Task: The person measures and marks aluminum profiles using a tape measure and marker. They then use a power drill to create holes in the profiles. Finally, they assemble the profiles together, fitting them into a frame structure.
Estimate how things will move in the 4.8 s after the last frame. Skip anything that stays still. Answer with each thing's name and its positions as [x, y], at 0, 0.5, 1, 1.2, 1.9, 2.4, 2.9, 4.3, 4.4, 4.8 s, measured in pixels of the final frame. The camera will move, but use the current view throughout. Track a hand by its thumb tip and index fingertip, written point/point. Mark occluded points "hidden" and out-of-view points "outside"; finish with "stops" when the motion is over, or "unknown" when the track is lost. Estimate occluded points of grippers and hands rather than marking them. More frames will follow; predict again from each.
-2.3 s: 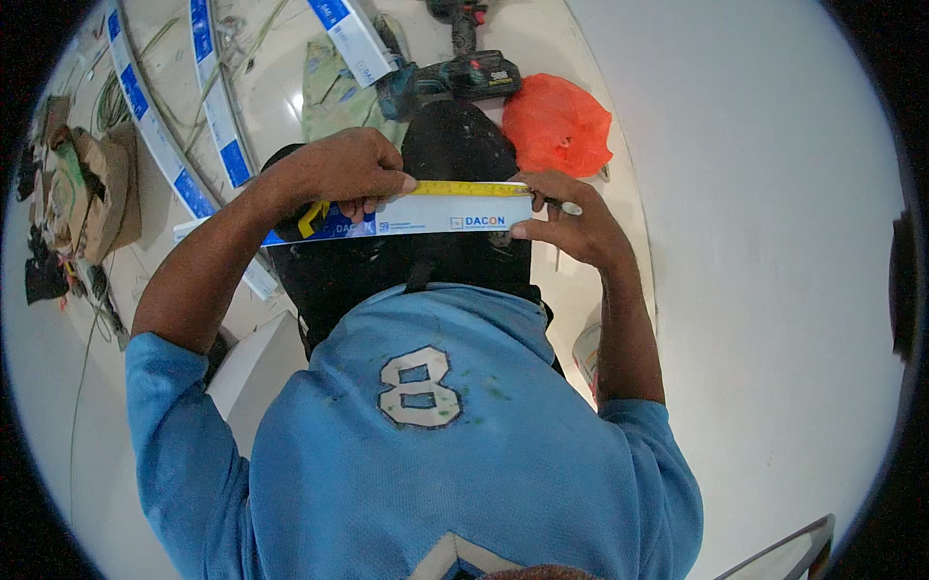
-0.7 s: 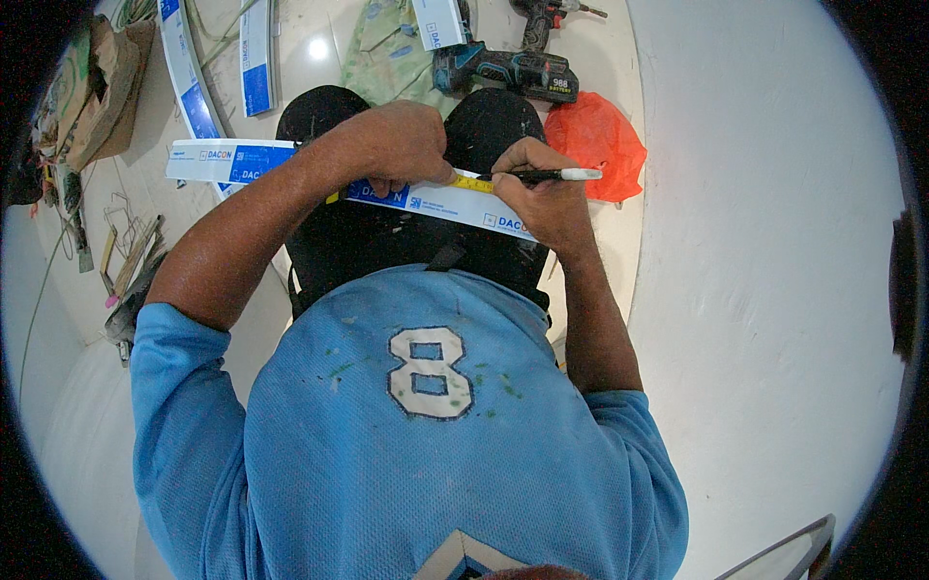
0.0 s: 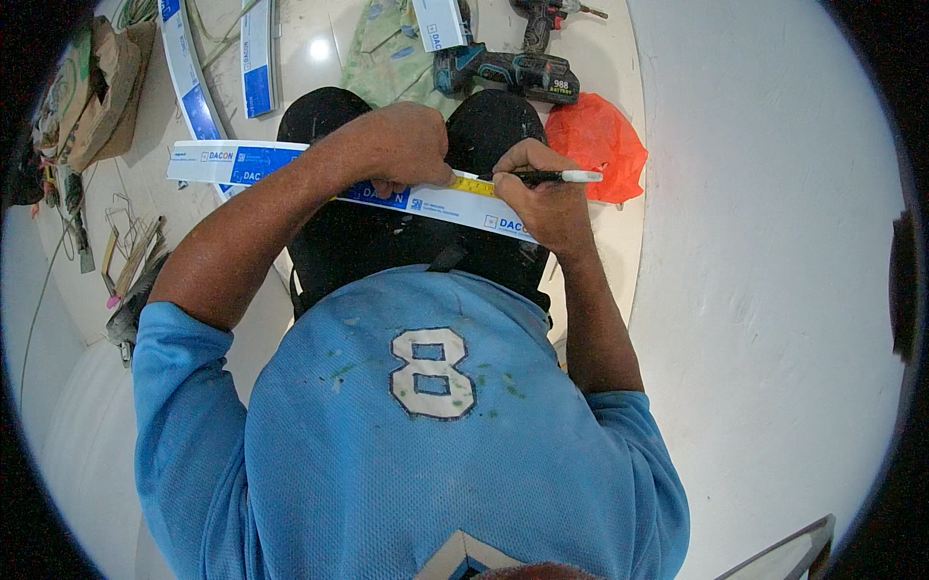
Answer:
short white and blue aluminum profile: [356, 184] [361, 187] [374, 194] [374, 194] [356, 183] [398, 100] [366, 17] outside outside outside
yellow and black tape measure: [380, 173] [379, 171] [393, 161] [370, 160] [462, 217] [603, 192] [577, 192] stops
black marker with white cap: [552, 177] [603, 199] [444, 247] [377, 209] [522, 206] hidden hidden [587, 68] [583, 67] [552, 61]
left hand: [447, 175]/[408, 180] [454, 173]/[413, 182] [451, 123]/[442, 136] [394, 75]/[404, 86] [373, 191]/[382, 145] [420, 122]/[407, 67] [422, 44]/[365, 19] outside outside outside
right hand: [502, 180]/[503, 177] [561, 165]/[565, 146] [401, 242]/[421, 208] [344, 215]/[389, 147] [477, 203]/[490, 149] [593, 181]/[614, 182] outside [594, 76]/[591, 60] [587, 71]/[584, 55] [558, 70]/[556, 55]

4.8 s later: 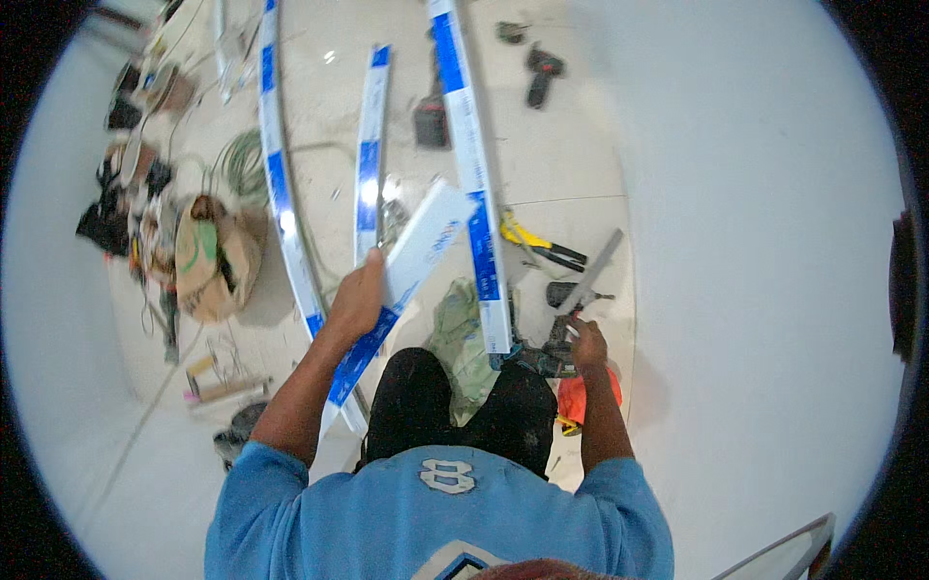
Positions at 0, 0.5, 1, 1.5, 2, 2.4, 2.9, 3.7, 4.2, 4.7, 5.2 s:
short white and blue aluminum profile: [388, 297] [325, 304] [366, 315] [343, 334] [508, 432] [550, 525] [498, 571] stops
yellow and black tape measure: [569, 425] [569, 425] [569, 425] [569, 425] [569, 425] [569, 425] [575, 419] [642, 547] outside outside outside
black marker with white cap: [572, 329] [572, 316] [595, 549] hidden hidden hidden hidden [656, 528] outside [620, 573] [627, 547]
metal try square: [585, 280] [599, 281] [582, 299] stops
small bucket with red lid: [582, 550] [582, 550] [582, 550] [548, 548] [486, 518] hidden hidden hidden hidden hidden hidden
left hand: [372, 248]/[377, 272] [321, 248]/[328, 254] [379, 285]/[378, 259] [539, 277]/[514, 217] [647, 430]/[616, 383] [613, 546]/[580, 495] outside/[514, 573] outside/[556, 578] outside outside outside
right hand: [575, 337]/[575, 323] [571, 328]/[577, 311] [582, 544]/[598, 538] [540, 540]/[560, 533] [530, 537]/[536, 535] [602, 464]/[606, 466] [564, 415]/[586, 399] [630, 528]/[656, 507] outside [602, 568]/[605, 561] [608, 544]/[606, 541]

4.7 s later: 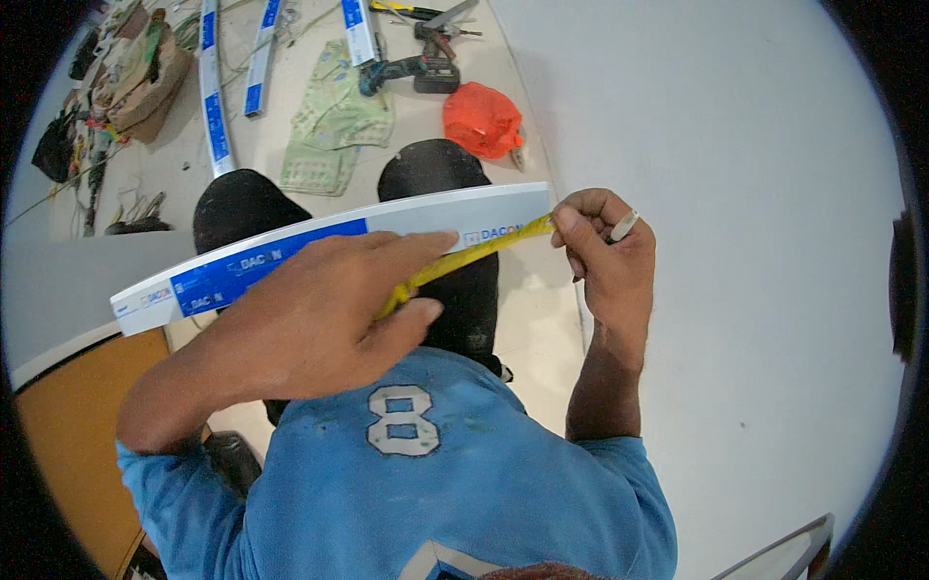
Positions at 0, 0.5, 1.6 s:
short white and blue aluminum profile: [331, 244] [349, 249] [336, 249]
yellow and black tape measure: [385, 302] [327, 241] [309, 241]
black marker with white cap: [615, 232] [597, 197] [600, 185]
left hand: [418, 303]/[436, 254] [322, 274]/[357, 223] [332, 277]/[348, 221]
right hand: [567, 212]/[566, 209] [556, 185]/[553, 202] [551, 177]/[554, 186]

